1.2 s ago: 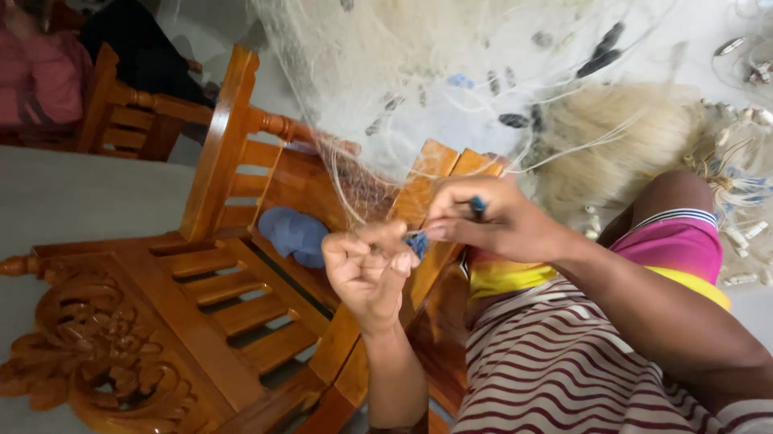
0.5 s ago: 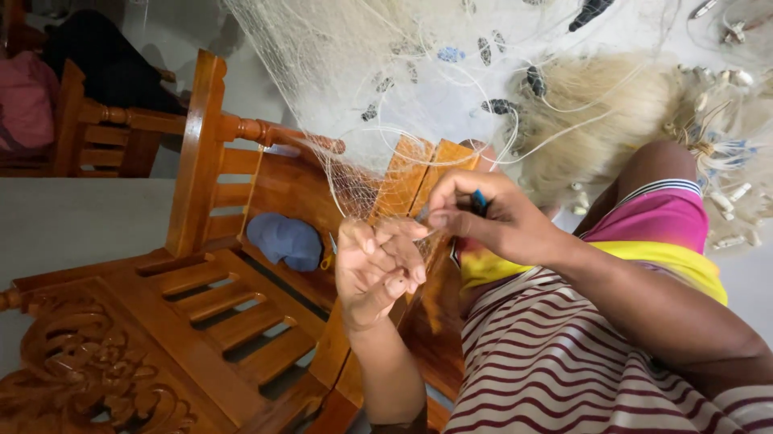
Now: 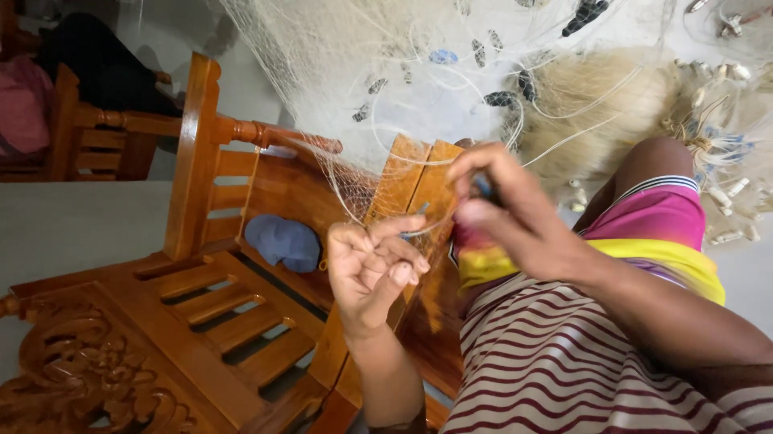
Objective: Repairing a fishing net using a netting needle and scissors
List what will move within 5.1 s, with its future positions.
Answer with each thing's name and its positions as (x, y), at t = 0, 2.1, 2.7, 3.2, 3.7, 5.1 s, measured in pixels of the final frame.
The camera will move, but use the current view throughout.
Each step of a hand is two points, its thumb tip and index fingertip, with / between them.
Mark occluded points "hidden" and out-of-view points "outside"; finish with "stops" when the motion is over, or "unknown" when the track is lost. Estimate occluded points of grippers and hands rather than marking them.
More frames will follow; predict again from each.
blue netting needle: (482, 187) (498, 199) (423, 239) (509, 265) (461, 274) (517, 266)
translucent white fishing net: (350, 84) (346, 98) (341, 103) (331, 107) (326, 110) (344, 111)
left hand: (404, 265)/(364, 245) (361, 239)/(347, 250) (372, 236)/(356, 252) (403, 255)/(350, 267) (388, 257)/(341, 270) (397, 253)/(352, 270)
right hand: (458, 215)/(445, 186) (421, 231)/(422, 253) (426, 264)/(396, 268) (492, 257)/(467, 258) (454, 268)/(410, 273) (479, 292)/(448, 292)

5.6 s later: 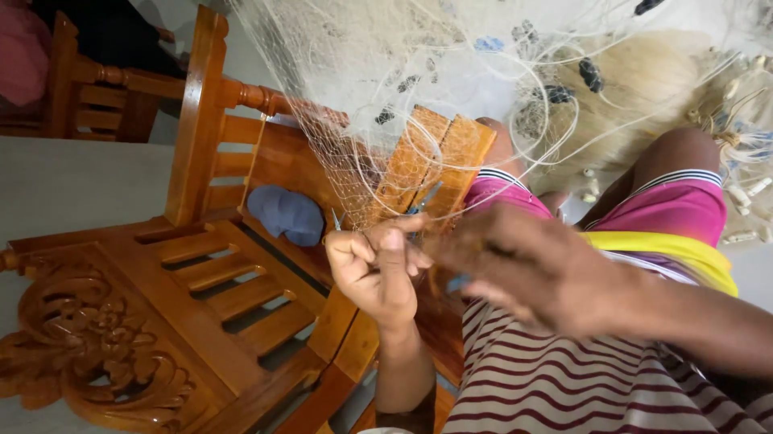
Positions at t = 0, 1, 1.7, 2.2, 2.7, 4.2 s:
blue netting needle: (464, 280) (429, 208) (491, 203) (542, 199) (534, 200) (523, 243)
translucent white fishing net: (362, 78) (385, 43) outside outside (403, 17) (416, 37)
left hand: (399, 237)/(362, 255) (406, 207)/(384, 224) (481, 180)/(450, 197) (479, 184)/(450, 203) (476, 229)/(427, 242) (444, 240)/(400, 248)
right hand: (463, 288)/(438, 255) (438, 211)/(430, 202) (602, 274)/(591, 263) (515, 208)/(518, 188) (519, 209)/(514, 188) (517, 253)/(511, 213)

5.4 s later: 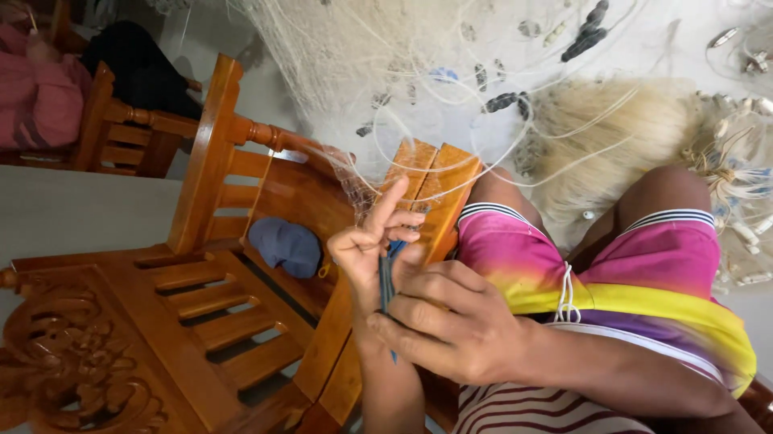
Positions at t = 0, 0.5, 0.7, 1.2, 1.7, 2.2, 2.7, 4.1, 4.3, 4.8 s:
blue netting needle: (386, 289) (334, 313) (321, 315) (317, 313) (333, 317) (364, 325) (371, 329) (337, 322) (342, 320) (362, 327)
blue-handled scissors: (402, 239) (402, 239) (404, 246) (425, 228) (458, 230) (418, 235) (404, 226) (413, 234) (415, 233) (406, 228)
translucent white fishing net: (362, 72) (334, 89) (329, 88) (339, 96) (349, 99) (360, 101) (366, 105) (356, 106) stops
left hand: (413, 242)/(369, 243) (374, 255)/(345, 246) (367, 255)/(338, 244) (365, 252)/(337, 240) (373, 250)/(346, 242) (388, 250)/(357, 260) (391, 251)/(361, 263) (378, 255)/(352, 253) (382, 256)/(357, 253) (392, 257)/(363, 262)
right hand: (388, 332)/(372, 323) (422, 240)/(434, 234) (423, 236)/(440, 224) (453, 232)/(453, 226) (465, 227)/(443, 218) (439, 237)/(427, 223) (436, 237)/(413, 206) (438, 233)/(430, 218) (433, 234)/(432, 222) (441, 233)/(425, 209)

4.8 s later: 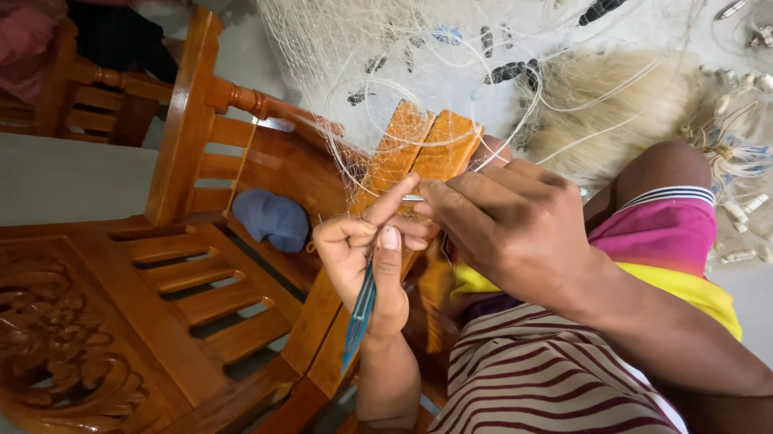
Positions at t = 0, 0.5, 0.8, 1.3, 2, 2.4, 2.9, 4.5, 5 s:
blue netting needle: (361, 309) (362, 310) (354, 309) (360, 305) (376, 300) (389, 296) (370, 295) (409, 278) (409, 198)
blue-handled scissors: (418, 199) (414, 198) (416, 197) (438, 220) (411, 205) (410, 202) (425, 199) (404, 221) (404, 221)
translucent white fishing net: (356, 66) (355, 69) (357, 70) (361, 73) (365, 71) (371, 75) (378, 76) (354, 30) (350, 35)
left hand: (394, 234)/(362, 240) (391, 235)/(362, 241) (388, 234)/(359, 237) (395, 226)/(359, 230) (397, 223)/(362, 237) (401, 218)/(371, 235) (394, 216)/(361, 229) (391, 234)/(342, 221) (394, 236)/(347, 222)
right hand: (446, 209)/(430, 181) (439, 201)/(422, 178) (437, 199)/(429, 184) (441, 237)/(431, 217) (421, 216)/(417, 194) (426, 214)/(415, 185) (445, 198)/(436, 189) (412, 278)/(392, 244) (418, 180)/(418, 171)

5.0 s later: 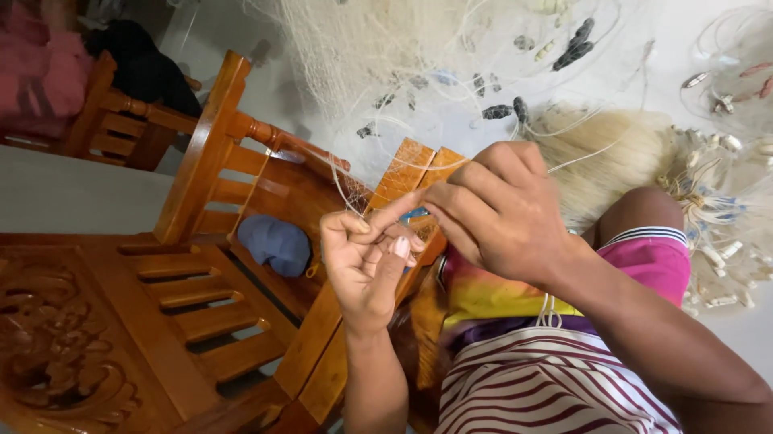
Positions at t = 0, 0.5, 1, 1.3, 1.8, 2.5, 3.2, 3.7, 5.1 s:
blue netting needle: (420, 213) (413, 220) (453, 275) (473, 304) (447, 222) (430, 264) (564, 164) (714, 161) hidden
translucent white fishing net: (374, 72) (376, 63) (384, 70) (373, 74) (373, 74) (382, 69) (372, 84) (366, 87) (379, 83)
left hand: (404, 249)/(361, 235) (407, 251)/(377, 229) (361, 278)/(349, 244) (364, 273)/(350, 245) (407, 305)/(360, 249) (414, 232)/(378, 224) (388, 239)/(352, 239) (383, 239)/(347, 242) (391, 241)/(360, 244)
right hand: (429, 198)/(429, 189) (401, 247)/(383, 223) (465, 329)/(461, 311) (483, 310)/(444, 282) (433, 231)/(435, 218) (417, 276)/(404, 256) (533, 192)/(519, 198) (634, 159)/(584, 161) (487, 364)/(443, 315)

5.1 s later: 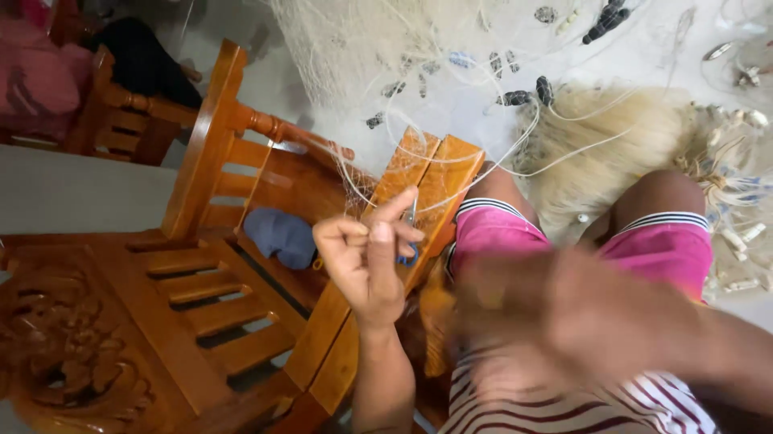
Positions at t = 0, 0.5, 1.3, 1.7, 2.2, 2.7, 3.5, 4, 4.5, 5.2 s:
blue netting needle: hidden (416, 200) (406, 195) (418, 192) (406, 231) (491, 333) (472, 207) (419, 230) (469, 224) (560, 212)
translucent white fishing net: (374, 66) (377, 70) (371, 63) (377, 43) (379, 37) (370, 60) (373, 71) (382, 61) (380, 56) (377, 66)
left hand: (390, 231)/(359, 235) (385, 225)/(362, 225) (379, 214)/(358, 210) (379, 206)/(369, 188) (377, 205)/(362, 198) (390, 233)/(349, 223) (380, 311)/(345, 222) (388, 328)/(369, 226) (425, 276)/(363, 218) (421, 223)/(362, 214)
right hand: (488, 357)/(444, 306) (420, 190)/(437, 189) (415, 169)/(426, 170) (387, 245)/(386, 207) (410, 315)/(382, 327) (503, 315)/(473, 295) (458, 217)/(456, 193) (426, 240)/(416, 220) (442, 269)/(426, 243) (543, 225)/(540, 199)

